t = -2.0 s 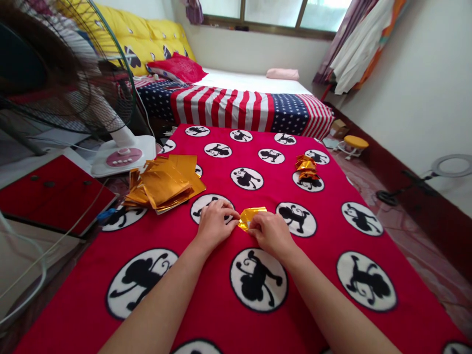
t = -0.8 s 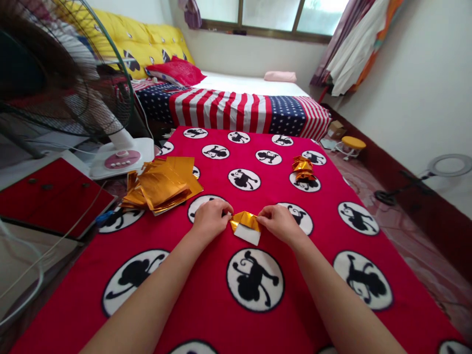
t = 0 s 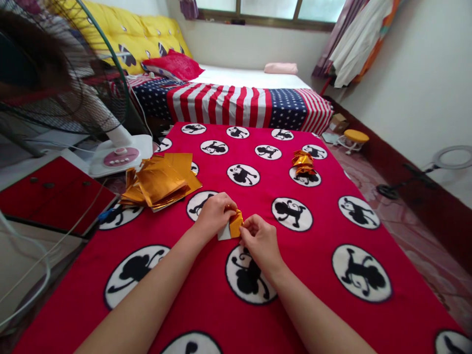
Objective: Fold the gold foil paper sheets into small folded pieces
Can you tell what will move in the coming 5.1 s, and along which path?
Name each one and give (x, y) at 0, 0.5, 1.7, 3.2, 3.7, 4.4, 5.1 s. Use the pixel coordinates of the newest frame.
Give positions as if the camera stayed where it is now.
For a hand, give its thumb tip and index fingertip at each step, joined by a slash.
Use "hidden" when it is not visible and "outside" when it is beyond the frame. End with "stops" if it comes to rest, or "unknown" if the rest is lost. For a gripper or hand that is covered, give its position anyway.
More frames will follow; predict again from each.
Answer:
folded gold foil paper: (232, 226) (237, 216) (233, 212) (237, 215) stops
left hand: (233, 210)/(238, 212) (234, 218)/(239, 221) (234, 230)/(236, 227) (230, 228)/(229, 233) (229, 228)/(228, 233) (231, 228)/(237, 226) (223, 224)/(231, 223)

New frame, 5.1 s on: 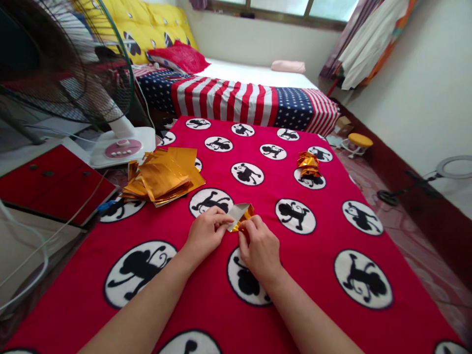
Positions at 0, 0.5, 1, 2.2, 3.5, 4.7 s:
folded gold foil paper: (240, 215) (233, 217) (234, 216) (238, 202) stops
left hand: (226, 223)/(234, 222) (218, 218)/(229, 219) (223, 225)/(234, 226) (240, 216)/(239, 217) (236, 211)/(236, 212) (233, 211)/(241, 209)
right hand: (243, 231)/(240, 230) (247, 219)/(237, 228) (244, 226)/(238, 227) (245, 211)/(243, 209) stops

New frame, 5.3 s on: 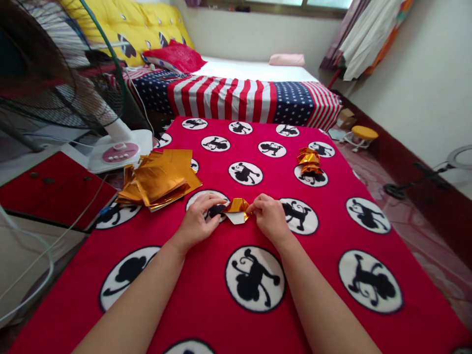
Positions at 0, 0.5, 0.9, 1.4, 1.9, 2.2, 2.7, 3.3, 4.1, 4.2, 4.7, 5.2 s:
left hand: (221, 213)/(228, 204) (230, 211)/(233, 213) (228, 221)/(238, 217) (229, 213)/(234, 214) (230, 207)/(231, 211) (230, 206)/(229, 209) (230, 206)/(225, 208) (228, 205)/(228, 206) (228, 203)/(229, 199) (227, 201)/(230, 199) (233, 203)/(235, 200) (234, 204)/(236, 203)
right hand: (256, 209)/(247, 212) (255, 210)/(246, 215) (257, 218)/(245, 216) (250, 213)/(245, 213) (249, 207)/(247, 207) (249, 206)/(249, 205) (249, 205)/(249, 204) (248, 203)/(248, 205) (247, 202)/(246, 202) (245, 202)/(244, 200) stops

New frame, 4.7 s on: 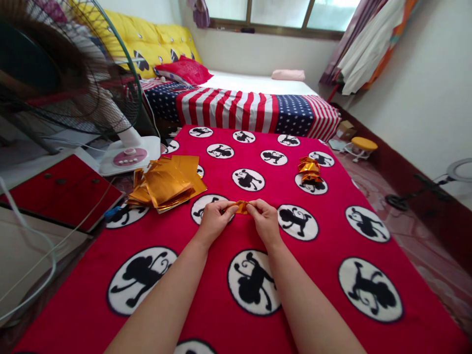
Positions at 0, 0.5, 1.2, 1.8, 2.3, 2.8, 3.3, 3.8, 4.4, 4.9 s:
left hand: (237, 207)/(238, 205) (237, 208)/(238, 208) (232, 206)/(233, 214) (228, 201)/(229, 207) (227, 201)/(228, 209) (234, 204)/(234, 214) (239, 210)/(235, 209) (231, 200)/(234, 216) (230, 216)/(243, 206) (236, 212)/(240, 205)
right hand: (248, 205)/(245, 210) (248, 204)/(246, 208) (245, 205)/(243, 210) (244, 205)/(244, 211) (243, 206)/(243, 215) (240, 210)/(241, 218) (243, 205)/(244, 213) (246, 205)/(248, 215) (251, 204)/(254, 212) (249, 202)/(249, 208)

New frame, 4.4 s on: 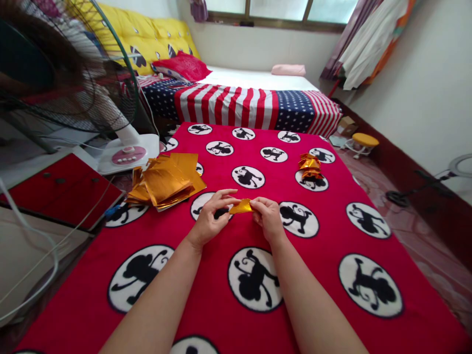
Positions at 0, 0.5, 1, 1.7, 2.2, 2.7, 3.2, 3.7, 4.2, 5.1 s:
folded gold foil paper: (242, 206) (239, 203) (233, 202) (236, 204) stops
left hand: (230, 214)/(243, 204) (236, 209)/(240, 202) (234, 205)/(235, 200) (226, 206)/(232, 200) (227, 207)/(227, 212) (228, 205)/(227, 210) (230, 204)/(228, 211) stops
right hand: (251, 201)/(253, 210) (249, 199)/(249, 205) (244, 202)/(242, 201) (243, 208)/(239, 203) (250, 206)/(243, 203) (250, 205)/(245, 207) (249, 205)/(245, 211) (249, 205)/(245, 205) (249, 205)/(244, 208) (247, 203)/(244, 211)

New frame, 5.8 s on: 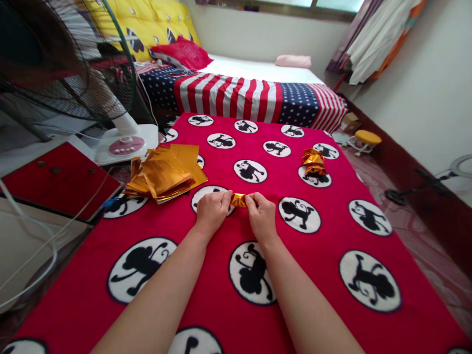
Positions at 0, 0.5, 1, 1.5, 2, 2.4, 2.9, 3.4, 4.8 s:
folded gold foil paper: (238, 201) (238, 200) (239, 200) (239, 200) (240, 200) (240, 200) (240, 200) (241, 198) (247, 191)
left hand: (230, 192)/(228, 205) (230, 190)/(228, 205) (231, 191)/(229, 204) (232, 192)/(229, 205) (232, 192)/(230, 206) (232, 192)/(231, 204) (231, 191)/(230, 204) (231, 192)/(229, 203) (234, 196)/(234, 188)
right hand: (249, 197)/(244, 204) (249, 196)/(245, 205) (249, 196)/(245, 204) (250, 195)/(247, 204) (249, 194)/(247, 205) (250, 194)/(246, 204) (251, 194)/(246, 203) (249, 196)/(246, 199) (258, 196)/(258, 194)

